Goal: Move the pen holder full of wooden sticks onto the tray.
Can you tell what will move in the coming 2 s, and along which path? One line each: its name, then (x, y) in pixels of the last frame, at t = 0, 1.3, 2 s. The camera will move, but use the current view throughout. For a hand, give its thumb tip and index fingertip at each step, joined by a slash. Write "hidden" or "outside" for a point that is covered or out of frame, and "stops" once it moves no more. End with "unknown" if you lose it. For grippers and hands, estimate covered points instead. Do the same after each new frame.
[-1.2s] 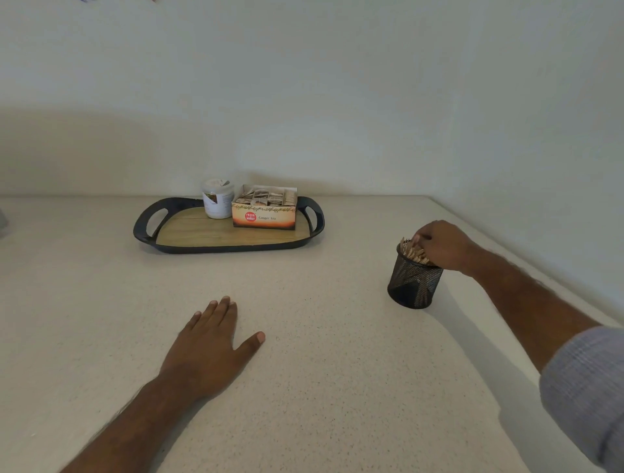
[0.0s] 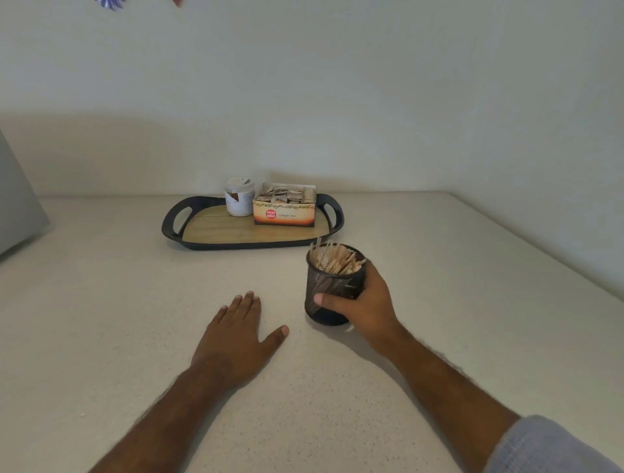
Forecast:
black mesh pen holder with wooden sticks: (333, 287) (317, 270) (278, 261)
left hand: (282, 324)/(256, 290) (282, 323)/(255, 287) (205, 292)/(185, 268)
right hand: (318, 300)/(340, 257) (297, 279)/(326, 243) (256, 268)/(284, 234)

